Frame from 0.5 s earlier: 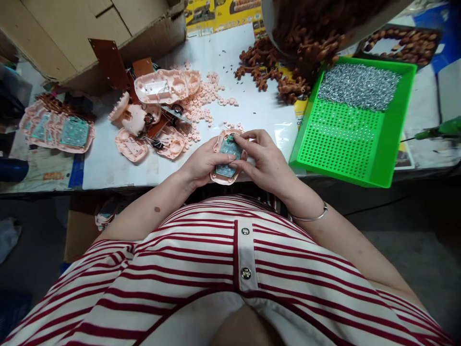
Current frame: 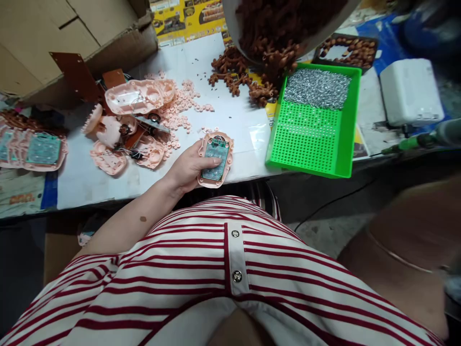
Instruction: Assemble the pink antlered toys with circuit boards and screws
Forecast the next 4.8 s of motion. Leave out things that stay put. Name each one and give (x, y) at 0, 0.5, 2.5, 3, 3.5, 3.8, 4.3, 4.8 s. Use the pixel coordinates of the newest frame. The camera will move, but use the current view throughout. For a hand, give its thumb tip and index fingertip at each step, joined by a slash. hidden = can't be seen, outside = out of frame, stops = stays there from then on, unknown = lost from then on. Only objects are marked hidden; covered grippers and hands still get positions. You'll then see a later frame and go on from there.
pink toy shell with green circuit board: (215, 160) (251, 141) stops
electric screwdriver: (436, 136) outside hidden hidden hidden outside outside outside
left hand: (228, 164)/(226, 145) (263, 141)/(258, 128) (264, 140)/(259, 126) (263, 141)/(259, 128) stops

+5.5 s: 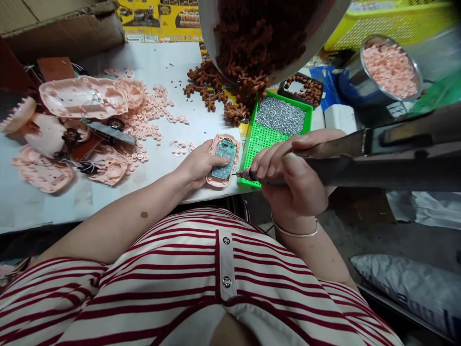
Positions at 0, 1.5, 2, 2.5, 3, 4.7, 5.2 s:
pink toy shell with green circuit board: (223, 161) (223, 161) (221, 164) (211, 182) (188, 198) hidden hidden
electric screwdriver: (364, 158) hidden (419, 189) (355, 167) stops
left hand: (233, 163)/(233, 147) (233, 166)/(232, 149) (234, 169)/(233, 149) (221, 192)/(224, 164) (205, 201)/(206, 176) unknown

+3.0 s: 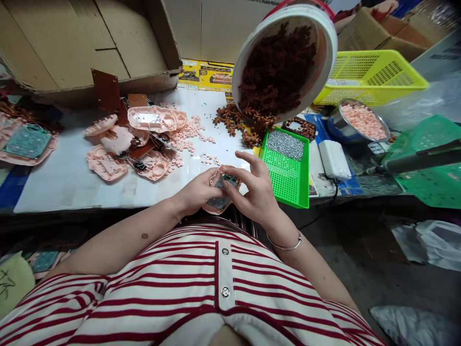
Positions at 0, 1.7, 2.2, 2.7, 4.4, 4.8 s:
pink toy shell with green circuit board: (220, 191) hidden hidden (74, 181) (200, 193) (202, 186)

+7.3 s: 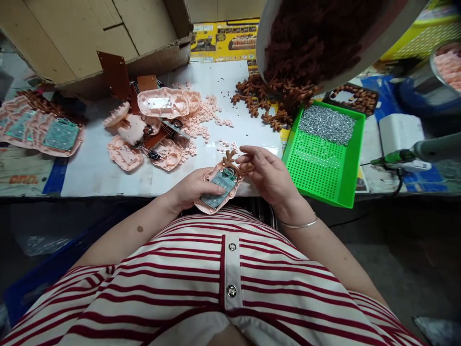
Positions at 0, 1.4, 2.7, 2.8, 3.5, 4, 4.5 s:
pink toy shell with green circuit board: (219, 187) (55, 131) (62, 140) stops
empty pink toy shell: (163, 103) (159, 105) (170, 162) (174, 161) (163, 151) (170, 152) (199, 181)
green and brown circuit board: hidden hidden (196, 182) (203, 182) (198, 188) (194, 193) (219, 206)
small round speaker: hidden hidden hidden hidden (208, 181) (220, 167) (213, 160)
left hand: (226, 193)/(231, 184) (83, 134)/(52, 118) (160, 129)/(182, 130) (170, 143)/(190, 142) (134, 157)/(169, 126) (153, 153)/(180, 128) (196, 173)/(215, 152)
right hand: (246, 154)/(237, 152) (189, 123)/(177, 99) (199, 146)/(163, 139) (203, 148)/(170, 136) (207, 184)/(205, 175) (218, 180)/(217, 160) (217, 167)/(214, 164)

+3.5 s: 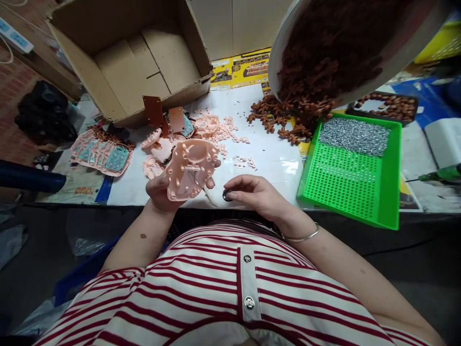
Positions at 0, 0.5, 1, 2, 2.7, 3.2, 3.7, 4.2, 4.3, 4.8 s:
empty pink toy shell: (191, 169) (196, 170) (219, 196) (230, 195) (217, 192) (222, 207) (224, 208) (227, 210) stops
green and brown circuit board: (219, 201) (215, 206) (238, 219) hidden (248, 209) (251, 172) (242, 170) (239, 174) (241, 174) (247, 171)
small round speaker: (228, 195) (239, 183) (232, 176) (239, 178) (217, 174) (227, 189) (229, 191) stops
left hand: (171, 175)/(196, 148) (184, 171)/(204, 149) (217, 187)/(234, 168) (230, 192)/(242, 182) (225, 171)/(223, 175) (229, 177)/(235, 188) (241, 198)/(235, 189) (236, 198)/(234, 186) (236, 198)/(234, 187) (235, 205)/(234, 185)
right hand: (228, 198)/(225, 189) (237, 194)/(236, 176) (236, 182)/(233, 179) (236, 181)/(240, 174) (247, 208)/(239, 186) (244, 180)/(243, 179) (238, 174)/(248, 187) (235, 179)/(242, 187) (236, 179)/(242, 184) (242, 177)/(251, 186)

